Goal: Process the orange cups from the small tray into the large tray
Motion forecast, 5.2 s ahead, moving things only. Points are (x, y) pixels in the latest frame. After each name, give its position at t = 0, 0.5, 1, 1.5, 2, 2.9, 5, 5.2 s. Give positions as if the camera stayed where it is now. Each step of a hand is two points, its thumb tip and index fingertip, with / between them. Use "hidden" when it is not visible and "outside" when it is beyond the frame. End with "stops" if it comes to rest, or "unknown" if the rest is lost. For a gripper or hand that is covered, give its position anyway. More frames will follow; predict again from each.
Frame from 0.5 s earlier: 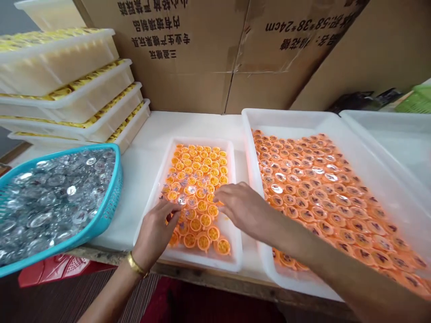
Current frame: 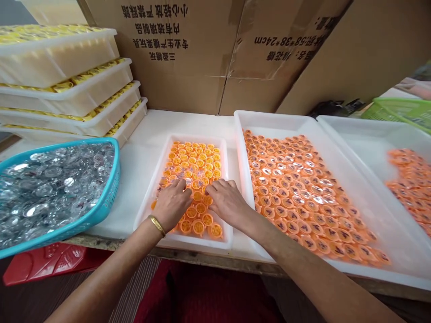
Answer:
orange cup: (207, 200) (211, 201) (213, 203) (200, 205) (195, 197) (198, 197) hidden hidden
left hand: (190, 196)/(188, 199) (190, 192)/(190, 198) (186, 193)/(186, 197) (182, 199)/(182, 200) (186, 196)/(186, 199) (200, 193)/(195, 196) (186, 192)/(185, 194) (183, 195)/(185, 195)
right hand: (209, 204)/(208, 195) (213, 203)/(210, 197) (216, 209)/(210, 202) (201, 211)/(198, 202) (193, 208)/(191, 189) (198, 198)/(195, 189) (257, 130)/(262, 128) (253, 125)/(254, 123)

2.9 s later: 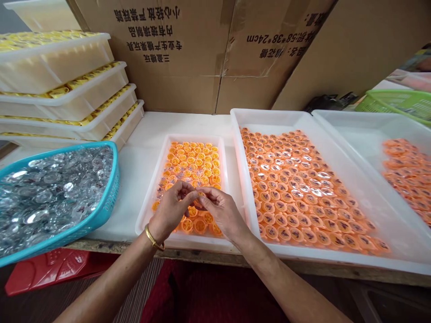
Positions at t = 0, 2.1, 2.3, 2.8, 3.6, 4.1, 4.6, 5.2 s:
orange cup: hidden hidden hidden hidden hidden (210, 211) (213, 209) (223, 196)
left hand: (200, 191)/(195, 194) (187, 191)/(185, 194) (184, 194)/(185, 194) (174, 206)/(178, 209) (177, 212)/(183, 215) (175, 214)/(181, 216) (199, 205)/(203, 205) (210, 217)/(207, 223)
right hand: (199, 196)/(195, 188) (254, 127)/(259, 125) (250, 122)/(250, 120) (214, 212)/(212, 211) (209, 218)/(212, 217) (210, 214)/(213, 212) (214, 208)/(216, 207) (223, 198)/(228, 195)

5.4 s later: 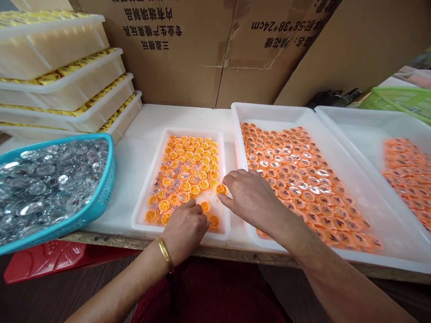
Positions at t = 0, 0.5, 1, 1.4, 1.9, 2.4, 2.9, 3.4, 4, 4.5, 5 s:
orange cup: (222, 189) (205, 201) (215, 205) (223, 206) (223, 206) (232, 200) (220, 204) (211, 201) (204, 194) (207, 193) (208, 193)
clear printed lid: hidden hidden hidden hidden hidden hidden hidden hidden (169, 175) (193, 193) (192, 196)
left hand: (210, 219)/(202, 230) (202, 195)/(207, 197) (214, 200)/(213, 200) (217, 202)/(220, 206) (219, 204)/(221, 207) (204, 201)/(212, 205) (170, 183)/(176, 182) (179, 184)/(181, 186) (169, 173)/(168, 179) (189, 186)/(192, 189) (191, 191)/(191, 194)
right hand: (222, 191)/(226, 189) (204, 205)/(205, 199) (214, 208)/(209, 201) (224, 210)/(220, 204) (224, 209)/(220, 203) (227, 204)/(229, 194) (218, 206)/(213, 196) (215, 199)/(209, 189) (209, 192)/(203, 185) (214, 191)/(208, 187) (215, 191)/(209, 187)

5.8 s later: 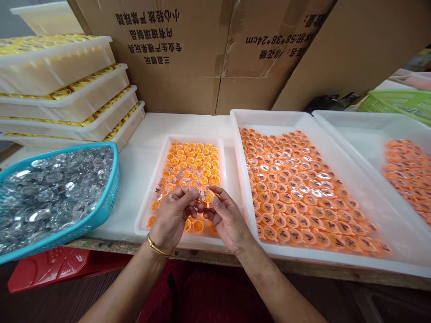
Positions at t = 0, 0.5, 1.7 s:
left hand: (199, 190)/(197, 194) (207, 192)/(202, 204) (209, 202)/(206, 197)

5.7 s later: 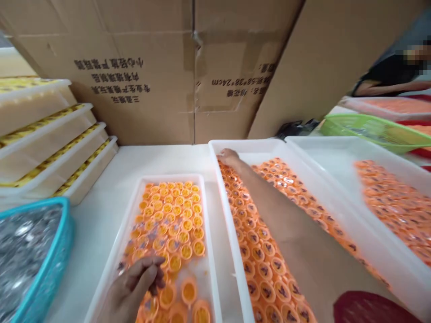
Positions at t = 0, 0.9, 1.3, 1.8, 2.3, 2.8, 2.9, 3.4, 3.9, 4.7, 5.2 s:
orange cup: hidden hidden hidden outside outside (207, 284) (204, 288) (192, 301) (193, 299) (191, 306) (206, 287)
left hand: (154, 262)/(158, 260) (144, 303)/(151, 302) (145, 303)/(152, 303) (149, 296)/(152, 289) (159, 309)/(165, 307) (186, 290)/(188, 292) (185, 290)/(185, 295) (177, 298)/(180, 301) (172, 298)/(176, 308) (185, 311)/(190, 314) (182, 303)/(185, 311)
right hand: (217, 156)/(220, 153) (185, 295)/(183, 292) (188, 293)/(182, 283) outside (195, 322)/(193, 316) (208, 292)/(198, 272) (207, 294)/(197, 276) (197, 307)/(182, 291) (198, 304)/(183, 291) (191, 311)/(182, 297) (203, 294)/(199, 276)

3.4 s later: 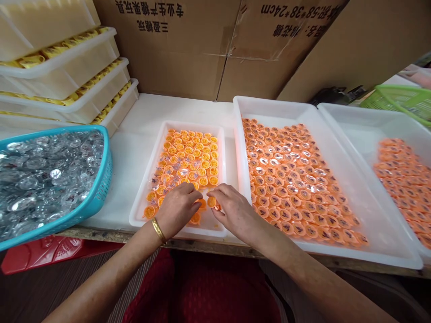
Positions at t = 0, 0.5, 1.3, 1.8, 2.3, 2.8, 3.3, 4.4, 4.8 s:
orange cup: (212, 202) (214, 200) (214, 200) (227, 192) (209, 200) (204, 198) (204, 191) (208, 186) (208, 187)
clear printed lid: hidden hidden hidden hidden hidden hidden (196, 187) (199, 193) (207, 185)
left hand: (201, 200)/(202, 203) (197, 198)/(200, 204) (210, 201)/(213, 204) (204, 202)/(205, 209) (177, 181)/(176, 173) (175, 179)/(175, 180) (193, 184)/(193, 188) (202, 191)/(196, 195) (205, 183)/(199, 192)
right hand: (215, 206)/(205, 196) (216, 204)/(206, 195) (213, 204)/(208, 195) (223, 196)/(221, 187) (206, 204)/(203, 192) (202, 200)/(198, 189) (200, 195)/(200, 184) (205, 192)/(205, 179) (204, 191)/(205, 179)

